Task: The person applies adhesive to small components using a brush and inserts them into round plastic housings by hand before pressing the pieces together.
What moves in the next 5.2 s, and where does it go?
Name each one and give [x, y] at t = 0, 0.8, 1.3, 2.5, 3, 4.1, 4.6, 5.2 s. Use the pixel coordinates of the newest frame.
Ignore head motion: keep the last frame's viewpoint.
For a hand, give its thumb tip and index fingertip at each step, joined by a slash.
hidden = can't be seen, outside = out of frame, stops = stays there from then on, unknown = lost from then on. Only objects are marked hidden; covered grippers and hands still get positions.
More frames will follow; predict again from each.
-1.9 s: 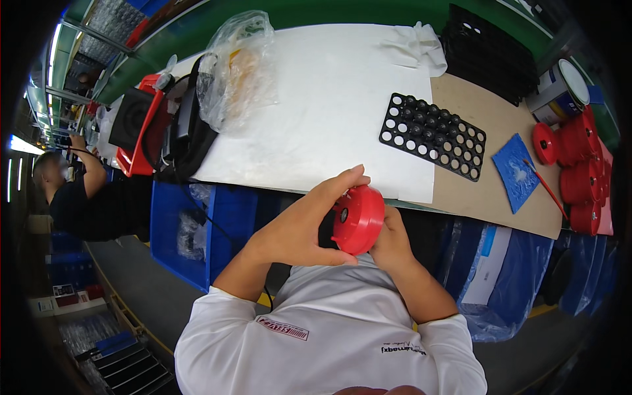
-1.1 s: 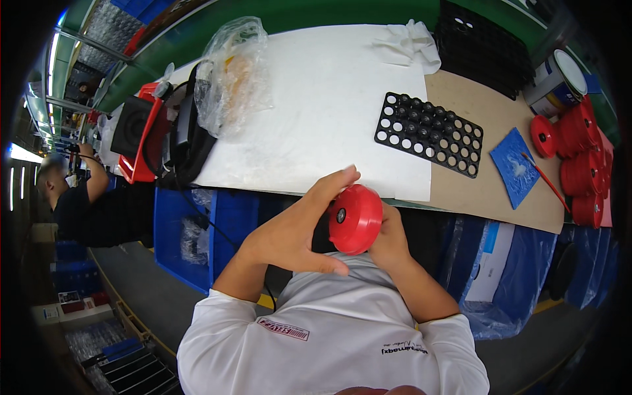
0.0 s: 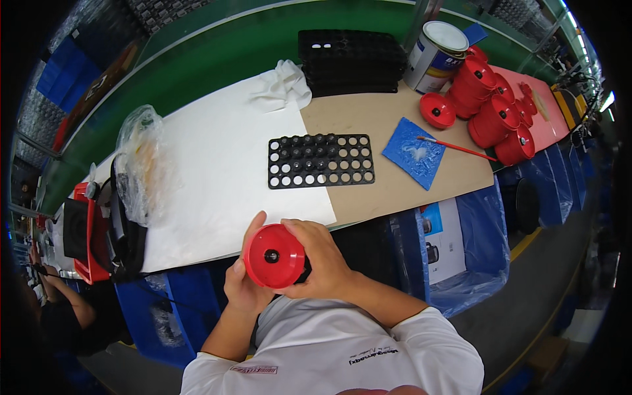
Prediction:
red round plastic housing: [275, 257] [445, 104] [440, 107] stops
red round plastic housing: hidden hidden hidden hidden [437, 235] [276, 262] [261, 227] [273, 239]
small black component: hidden hidden hidden hidden hidden [354, 152] [334, 160] [273, 238]
left hand: [236, 261]/[257, 216] [245, 228]/[227, 211] [316, 314]/[309, 324] [319, 273]/[313, 280] [318, 269]/[331, 266] [247, 253]/[298, 229] [221, 213]/[270, 198] [243, 221]/[282, 210]
right hand: [279, 290]/[286, 224] [434, 112]/[470, 99] [491, 186]/[506, 181] [416, 210]/[417, 208] [435, 237]/[434, 230] [343, 153]/[347, 142] [334, 172]/[335, 157] [288, 244]/[277, 231]

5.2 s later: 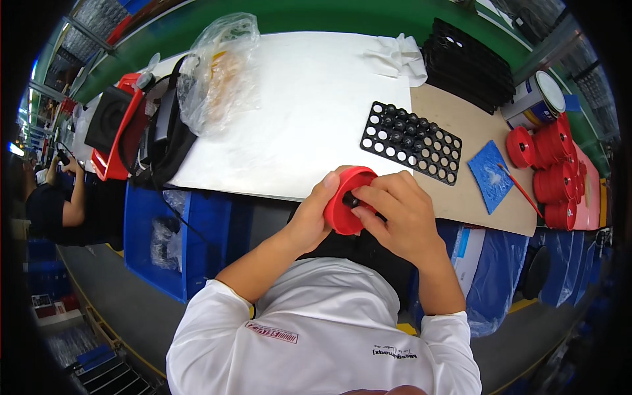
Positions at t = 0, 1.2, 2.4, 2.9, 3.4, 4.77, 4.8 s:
red round plastic housing: [349, 200] [335, 214] [339, 219] [335, 206] [341, 202] stops
small black component: [351, 199] [318, 205] hidden hidden hidden hidden hidden
left hand: [327, 170]/[365, 174] [326, 267]/[341, 164] [333, 272]/[332, 158] [343, 276]/[328, 143] [351, 260]/[329, 137] [350, 268]/[342, 134] [351, 265]/[341, 135]
right hand: [361, 211]/[360, 194] [339, 202]/[318, 196] [327, 221]/[325, 200] [334, 209]/[330, 193] [336, 204]/[333, 190] [333, 202]/[332, 183] [333, 202]/[332, 183]

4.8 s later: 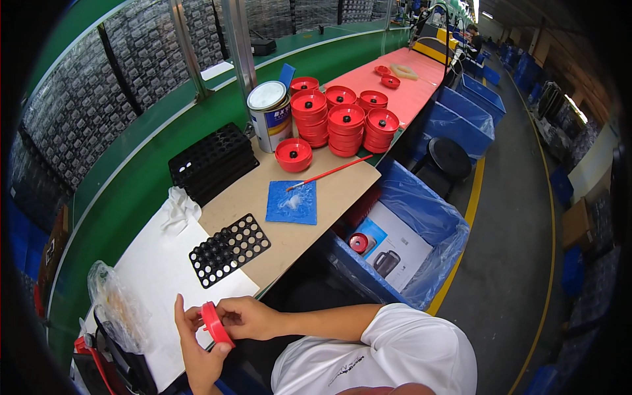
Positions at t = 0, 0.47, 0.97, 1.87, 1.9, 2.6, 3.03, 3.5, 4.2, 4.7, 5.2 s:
left hand: [237, 357]/[179, 299] [250, 358]/[179, 299] [237, 346]/[191, 301] [242, 350]/[182, 301] [244, 351]/[180, 301] [249, 355]/[182, 301] [251, 352]/[191, 298] [246, 344]/[192, 296] [243, 345]/[187, 298] [245, 347]/[185, 300] [246, 350]/[189, 302]
right hand: [221, 330]/[212, 321] [219, 330]/[213, 323] [227, 330]/[222, 326] [226, 331]/[224, 325] [225, 330]/[223, 324] [226, 331]/[224, 324] [229, 327]/[225, 323] [229, 324]/[224, 322] [221, 325]/[216, 323] [225, 326]/[219, 320] [230, 325]/[224, 324]

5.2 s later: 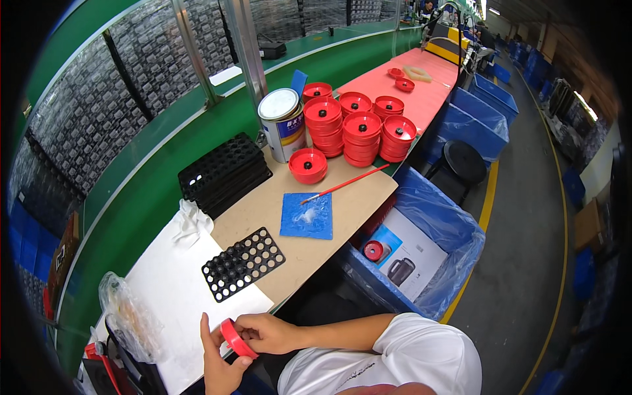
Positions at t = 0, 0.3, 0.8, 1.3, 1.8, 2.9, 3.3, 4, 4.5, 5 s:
red round plastic housing: [237, 340] [241, 344] [250, 342] [249, 347] [249, 335] [303, 160] stops
red round plastic housing: [373, 250] [373, 250] [373, 250] [373, 250] [373, 250] [373, 250] [373, 250] [376, 249] [371, 252] [351, 276]
small black component: hidden hidden [245, 346] [243, 352] [245, 336] [303, 161] stops
left hand: [260, 365]/[202, 317] [271, 371]/[207, 326] [273, 366]/[213, 318] [276, 374]/[215, 325] [222, 347]/[238, 310] [309, 348]/[297, 326] [311, 348]/[301, 327] [307, 346]/[299, 332] [318, 339]/[310, 324] [330, 329]/[322, 316]
right hand: [244, 338]/[238, 338] [245, 343]/[234, 341] [255, 340]/[241, 334] [252, 345]/[237, 339] [271, 361]/[244, 305] [295, 168]/[326, 145] [349, 195]/[358, 180] [377, 267]/[373, 261] [378, 265]/[375, 257] [387, 259]/[386, 254]

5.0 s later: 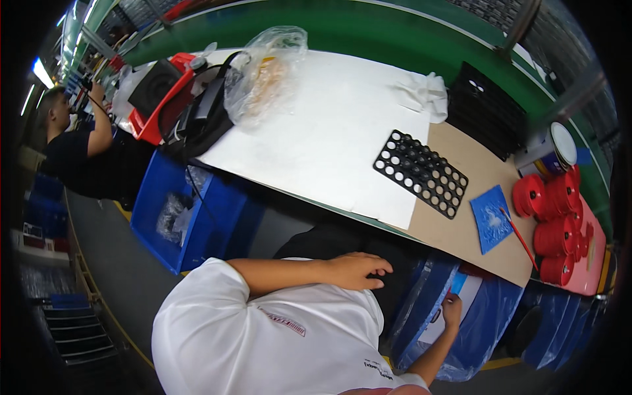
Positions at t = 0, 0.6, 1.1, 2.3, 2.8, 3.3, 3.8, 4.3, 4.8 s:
red round plastic housing: [423, 273] [378, 266] [347, 220] [359, 206] [366, 224] [362, 212] [358, 211] [353, 208] [358, 214]
small black component: hidden hidden [443, 162] hidden [370, 224] [366, 207] [359, 207] [349, 204] [350, 209]
left hand: [378, 283]/[387, 267] [377, 275]/[397, 234] [335, 221]/[361, 192] [353, 198]/[380, 187] [346, 265]/[381, 195] [350, 248]/[359, 160] [346, 242]/[356, 160] [339, 241]/[345, 157] [334, 239]/[300, 112]
right hand: [441, 296]/[443, 292] [439, 243]/[445, 232] [444, 164]/[451, 159] [367, 216]/[371, 201] [390, 215]/[371, 200] [381, 213]/[366, 198] [374, 208]/[365, 191] [365, 209]/[356, 191] [365, 210]/[356, 194]

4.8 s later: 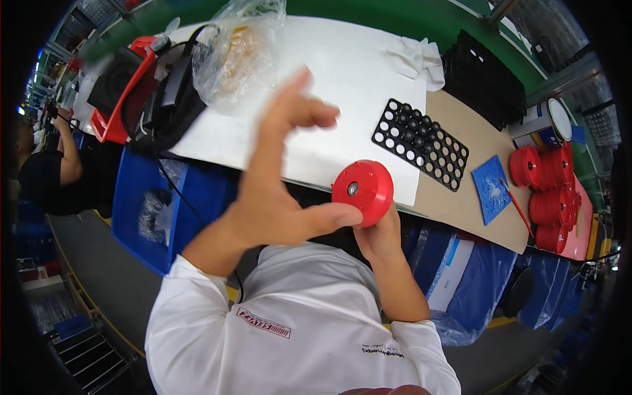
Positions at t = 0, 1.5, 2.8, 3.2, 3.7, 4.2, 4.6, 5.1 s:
red round plastic housing: [362, 194] [378, 189] hidden [390, 202] [382, 197] [375, 205] stops
small black component: [353, 189] [367, 184] hidden [377, 204] [369, 188] [370, 197] stops
left hand: [356, 236]/[303, 82] [370, 195]/outside unknown
right hand: [371, 189]/[357, 172] [380, 189]/[371, 167] [371, 196]/[367, 177] [379, 200]/[374, 186] [382, 210]/[390, 173] [384, 200]/[380, 180] stops

